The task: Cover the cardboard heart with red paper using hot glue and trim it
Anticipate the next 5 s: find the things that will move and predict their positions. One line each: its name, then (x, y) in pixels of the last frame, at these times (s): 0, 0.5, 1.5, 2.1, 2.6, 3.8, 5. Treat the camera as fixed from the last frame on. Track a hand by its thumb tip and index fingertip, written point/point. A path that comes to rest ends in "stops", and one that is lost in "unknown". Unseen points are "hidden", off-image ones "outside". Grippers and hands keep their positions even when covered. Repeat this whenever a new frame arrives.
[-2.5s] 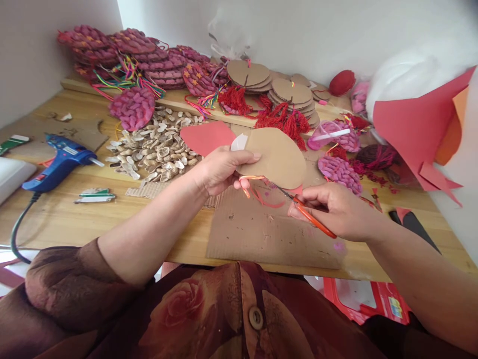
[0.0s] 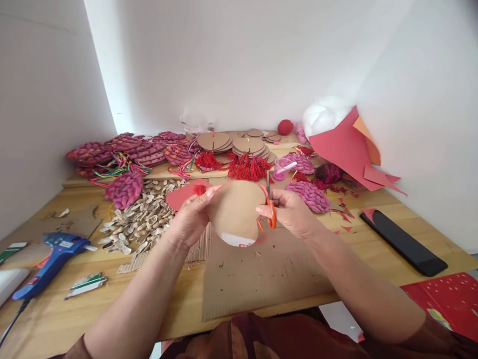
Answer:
cardboard heart with red paper and tassel: (237, 212) (239, 213) (238, 206) (240, 204) (240, 204) (235, 206) (226, 212)
orange-handled scissors: (270, 204) (265, 208) (273, 205) (271, 209) (271, 209) (269, 210) (267, 217)
left hand: (220, 193)/(227, 191) (234, 203)/(230, 197) (229, 199)/(227, 195) (231, 199)/(227, 191) (232, 199)/(227, 190) (229, 200)/(227, 193) (220, 207)/(219, 203)
right hand: (256, 209)/(256, 205) (251, 210)/(256, 211) (261, 201)/(264, 211) (255, 199)/(274, 215) (259, 198)/(276, 215) (254, 206)/(271, 219) (253, 219)/(276, 223)

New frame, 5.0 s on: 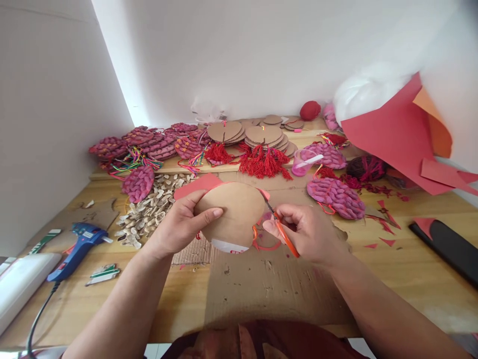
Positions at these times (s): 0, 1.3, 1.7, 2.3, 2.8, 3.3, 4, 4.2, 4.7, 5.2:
cardboard heart with red paper and tassel: (230, 216) (227, 225) (227, 226) (233, 232) (240, 202) (232, 197) (233, 202) stops
orange-handled scissors: (279, 225) (277, 234) (278, 235) (274, 226) (283, 211) (280, 225) (287, 227) (284, 226) stops
left hand: (223, 211)/(223, 205) (220, 220)/(219, 211) (219, 221)/(218, 214) (228, 229)/(224, 224) (234, 213)/(230, 198) (224, 207)/(218, 187) (224, 209)/(221, 189) (225, 209)/(222, 190) (225, 209)/(220, 188) (224, 212)/(220, 199)
right hand: (262, 227)/(291, 233) (262, 236)/(288, 239) (263, 236)/(289, 239) (259, 232)/(269, 230) (264, 210)/(275, 215) (260, 225)/(285, 229) (266, 225)/(293, 231) (264, 226)/(293, 230) (265, 227)/(298, 232) unknown

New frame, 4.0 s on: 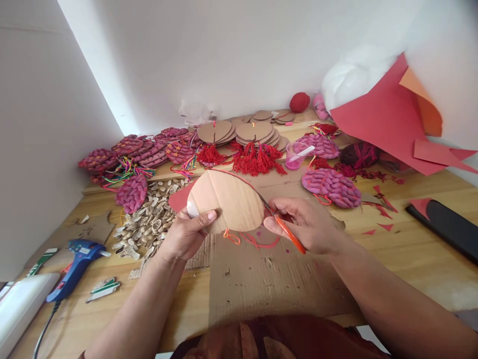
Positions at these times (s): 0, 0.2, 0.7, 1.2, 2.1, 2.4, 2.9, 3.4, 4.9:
cardboard heart with red paper and tassel: (227, 202) (227, 202) (227, 202) (226, 205) (226, 208) (226, 211) (226, 213) (227, 213) (229, 221)
left hand: (218, 211)/(215, 191) (219, 211)/(215, 191) (219, 210)/(214, 190) (218, 214)/(213, 202) (217, 218)/(215, 202) (217, 220)/(215, 211) (216, 223)/(215, 214) (216, 223)/(215, 215) (218, 231)/(219, 218)

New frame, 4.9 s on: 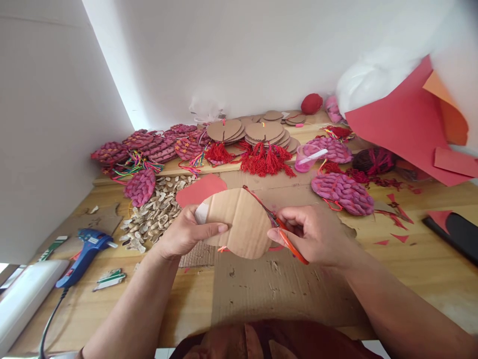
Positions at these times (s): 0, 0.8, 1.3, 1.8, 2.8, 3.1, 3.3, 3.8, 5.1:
cardboard heart with red paper and tassel: (237, 221) (240, 228) (242, 230) (244, 231) (248, 248) stops
left hand: (226, 230)/(226, 218) (229, 236)/(228, 230) (233, 238)/(227, 237) (233, 244)/(234, 239) (236, 228)/(243, 228) (231, 228)/(244, 231) (230, 227)/(241, 231) (232, 233)/(244, 238) (231, 233)/(242, 238)
right hand: (269, 235)/(294, 240) (269, 238)/(299, 238) (270, 239)/(300, 239) (271, 238)/(300, 241) (268, 249)/(293, 245) (271, 247)/(295, 245) (271, 249)/(297, 244) (264, 251)/(295, 240) (264, 251)/(298, 235)

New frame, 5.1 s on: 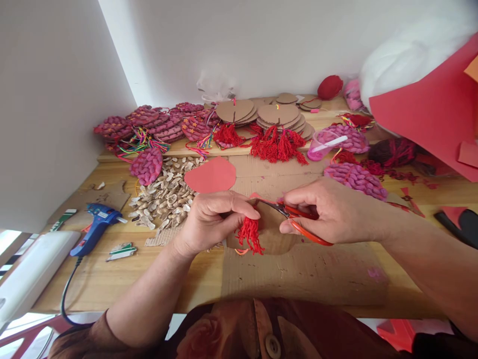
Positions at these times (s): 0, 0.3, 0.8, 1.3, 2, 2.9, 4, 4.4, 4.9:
cardboard heart with red paper and tassel: (264, 228) (264, 229) (263, 227) (265, 229) (264, 229) (282, 167) (218, 151) (183, 141) (195, 146)
orange-handled scissors: (297, 219) (297, 218) (302, 211) (300, 220) (295, 212) (344, 168) (323, 190) (301, 179) (303, 175)
thin red paper trimmings: hidden hidden hidden hidden hidden (271, 224) (271, 224) (282, 203) hidden
left hand: (246, 213)/(259, 219) (249, 213)/(260, 219) (247, 212)/(257, 217) (248, 213)/(258, 219) (248, 213)/(259, 218) (216, 228)/(237, 214) (222, 182)/(220, 182) (195, 162)/(194, 166) (204, 165)/(201, 167)
right hand: (280, 232)/(316, 220) (281, 229)/(317, 218) (283, 225)/(316, 217) (281, 233)/(314, 222) (277, 221)/(310, 216) (311, 170)/(327, 168) (294, 193)/(294, 199) (287, 174)/(289, 183) (286, 170)/(286, 179)

